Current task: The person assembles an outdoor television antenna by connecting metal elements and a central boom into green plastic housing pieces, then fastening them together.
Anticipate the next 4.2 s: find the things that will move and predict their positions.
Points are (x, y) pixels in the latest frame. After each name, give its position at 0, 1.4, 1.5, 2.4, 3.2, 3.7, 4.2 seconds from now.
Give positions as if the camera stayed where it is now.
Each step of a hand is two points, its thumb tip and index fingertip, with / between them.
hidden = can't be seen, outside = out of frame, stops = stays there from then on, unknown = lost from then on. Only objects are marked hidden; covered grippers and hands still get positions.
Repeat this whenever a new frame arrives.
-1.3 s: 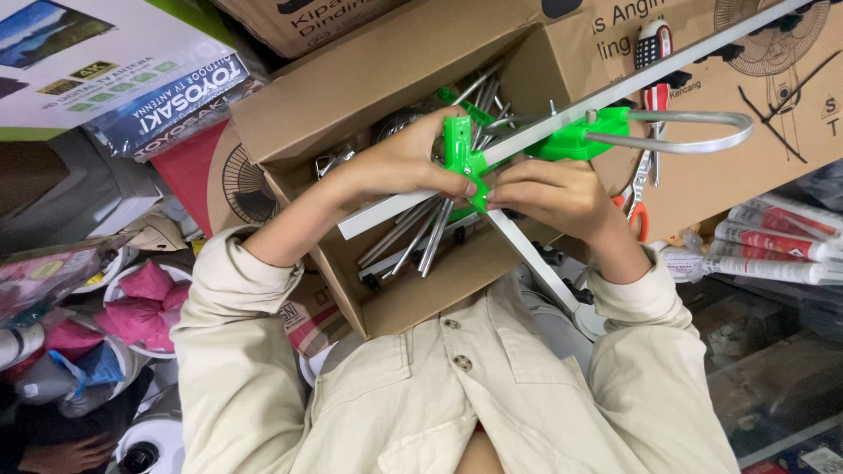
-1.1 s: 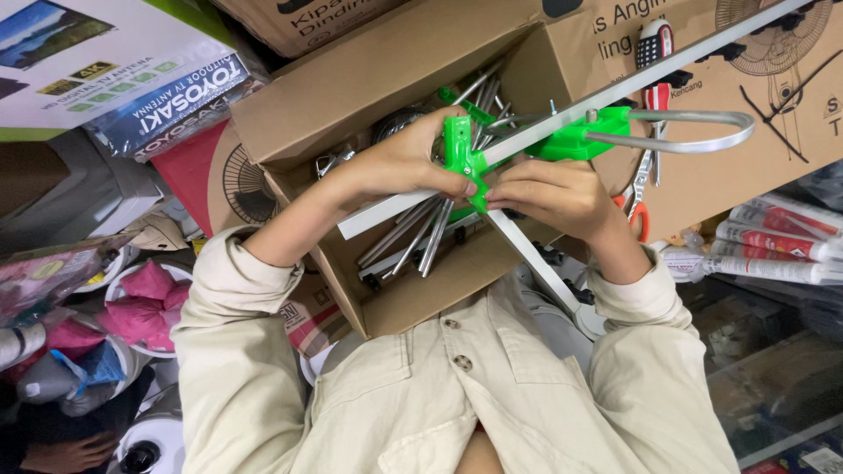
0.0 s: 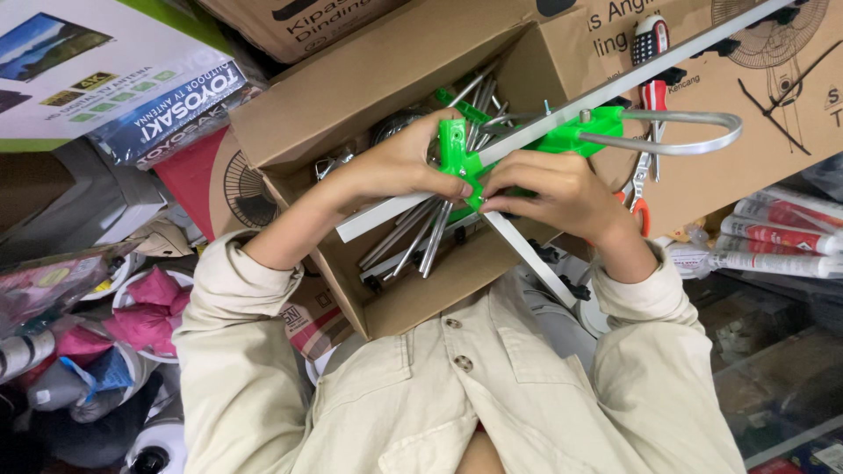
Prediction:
right hand: (487, 208)/(489, 189) (495, 228)/(498, 192) (494, 223)/(501, 186) (487, 223)/(490, 190) (476, 215)/(494, 198) stops

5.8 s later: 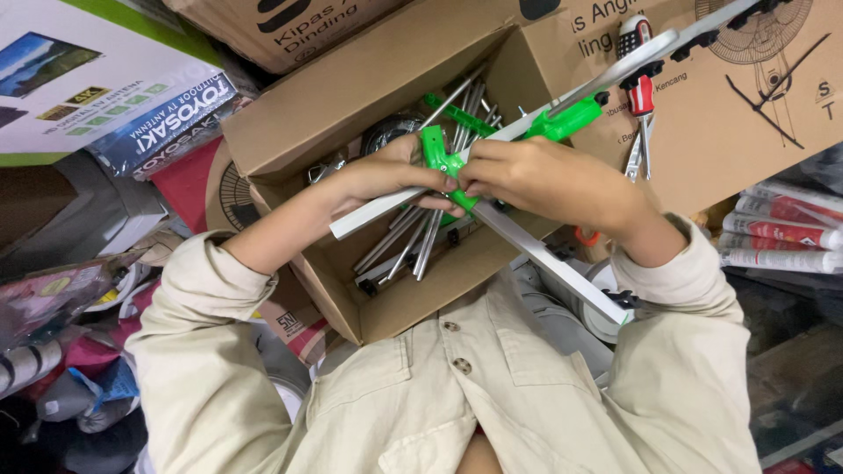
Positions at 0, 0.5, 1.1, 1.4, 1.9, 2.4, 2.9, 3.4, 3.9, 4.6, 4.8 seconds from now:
short aluminum bar with black clips: (548, 261) (554, 260) (554, 263) (546, 262) (542, 262) (536, 260) (539, 262) (526, 260) stops

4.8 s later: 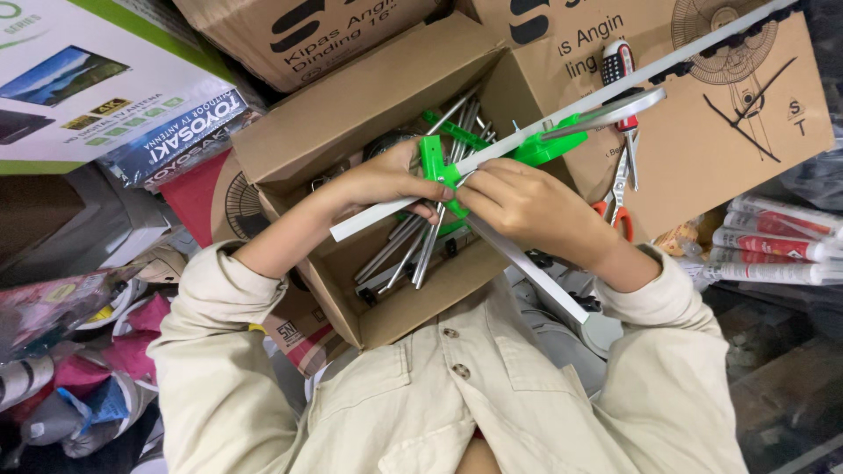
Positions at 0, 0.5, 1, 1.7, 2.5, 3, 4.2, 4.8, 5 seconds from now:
short aluminum bar with black clips: (528, 267) (530, 267) (526, 267) (561, 255) (607, 249) (623, 249) (630, 238) (636, 233) (640, 231)
left hand: (448, 194)/(456, 161) (450, 196)/(458, 164) (446, 194)/(455, 158) (445, 171)/(454, 163) (456, 183)/(465, 200) (460, 190)/(474, 201) (465, 199)/(461, 183) (477, 192)/(479, 183) (471, 174)/(482, 171)
right hand: (484, 210)/(465, 190) (472, 213)/(470, 202) (475, 232)/(467, 196) (498, 197)/(496, 167) (476, 201)/(520, 170) (487, 204)/(524, 179) (486, 202)/(508, 181) (482, 195)/(507, 195) (484, 195)/(511, 193)

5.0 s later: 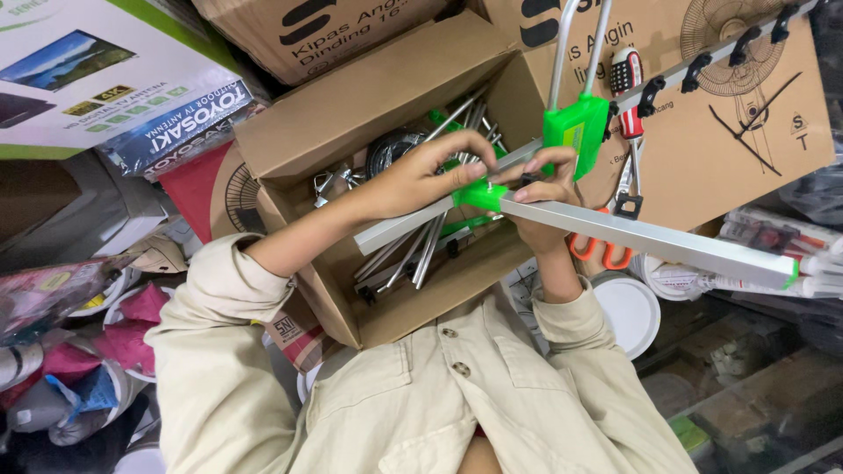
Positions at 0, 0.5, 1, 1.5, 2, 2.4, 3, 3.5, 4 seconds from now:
short aluminum bar with black clips: (645, 238) (645, 239) (643, 219) (625, 217) (625, 219) (632, 229) stops
left hand: (481, 175)/(490, 172) (478, 186)/(482, 183) (478, 231)/(475, 188) (463, 217)/(464, 177) (462, 211)/(468, 178) (465, 211)/(470, 182) (467, 208)/(473, 182) (464, 210)/(471, 171) (471, 204)/(476, 173)
right hand: (490, 196)/(518, 195) (491, 194)/(519, 194) (487, 208)/(511, 194) (471, 202)/(490, 188) (472, 202)/(491, 188) (474, 206)/(495, 191) stops

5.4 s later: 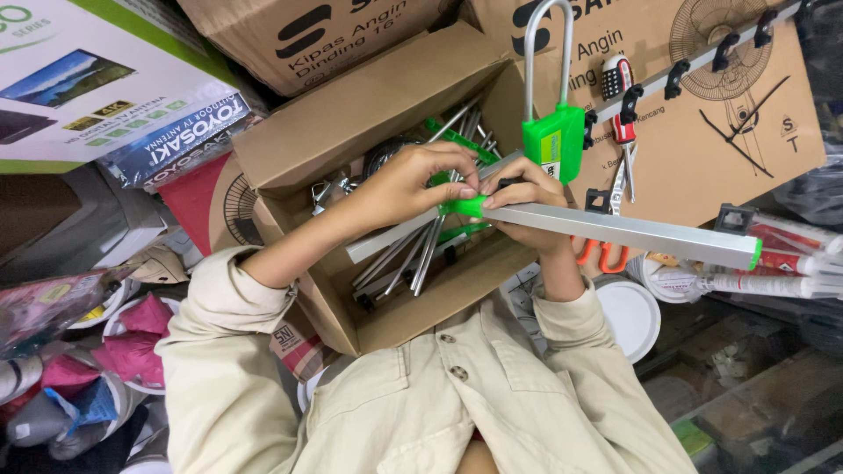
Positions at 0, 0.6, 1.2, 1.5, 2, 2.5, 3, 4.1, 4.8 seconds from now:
long antenna boom with green fittings and metal loop: (555, 140) (553, 141) (552, 140) (553, 138) (553, 138) (547, 138) (549, 137) (558, 121) (559, 114)
short aluminum bar with black clips: (619, 230) (615, 229) (615, 229) (617, 225) (617, 227) (607, 221) (613, 224) (570, 256) (547, 253)
left hand: (474, 199)/(473, 188) (471, 199)/(471, 185) (473, 199)/(473, 189) (471, 195)/(462, 182) (469, 197)/(464, 183) (461, 191)/(458, 180) (458, 199)/(459, 183) (442, 174)/(439, 192) (432, 167)/(445, 182)
right hand: (474, 212)/(489, 199) (474, 213)/(488, 200) (472, 214)/(485, 200) (470, 212)/(487, 197) (473, 212)/(489, 199) (464, 213)/(480, 200) (467, 211)/(487, 196) (471, 203)/(480, 196) (505, 210)/(484, 174)

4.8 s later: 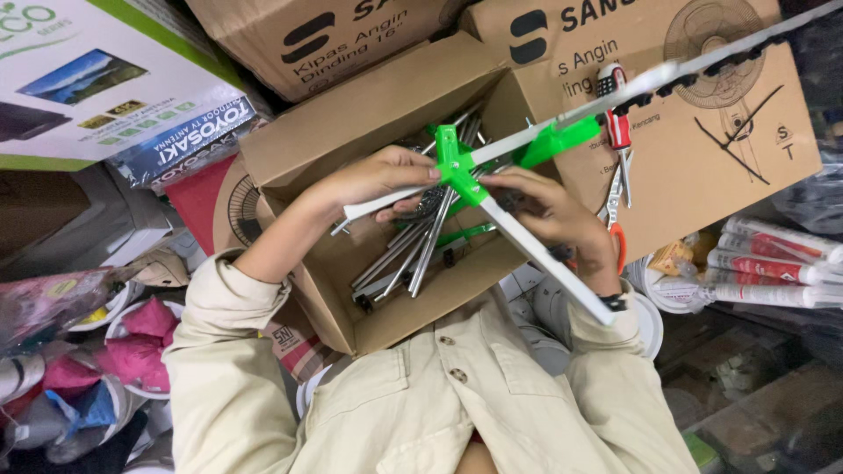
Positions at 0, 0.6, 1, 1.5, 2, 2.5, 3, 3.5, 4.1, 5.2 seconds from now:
long antenna boom with green fittings and metal loop: (558, 124) (559, 129) (559, 130) (596, 99) (594, 139) (568, 141) (562, 134) (564, 127) (565, 133) (570, 125)
short aluminum bar with black clips: (547, 259) (525, 262) (508, 252) (521, 228) (532, 208) (506, 201) hidden hidden hidden hidden
short aluminum bar with black clips: (406, 270) (406, 270) (406, 270) (406, 270) (406, 270) (406, 270) (406, 270) (406, 270) (406, 275) (630, 118)
left hand: (435, 174)/(447, 189) (438, 180)/(453, 191) (437, 177)/(450, 184) (469, 133)/(483, 147) (497, 210)/(535, 160) (462, 205)/(495, 160) (458, 184)/(496, 148) (448, 165)/(484, 137) (455, 175)/(492, 148) (445, 158)/(482, 131)
right hand: (505, 216)/(485, 182) (484, 204)/(481, 196) (478, 203)/(484, 193) (500, 204)/(539, 125) (501, 165)/(541, 130) (474, 173)/(500, 156) (512, 190)/(514, 135) (536, 192)/(551, 151) (465, 261)/(446, 244) (541, 231)/(543, 204)

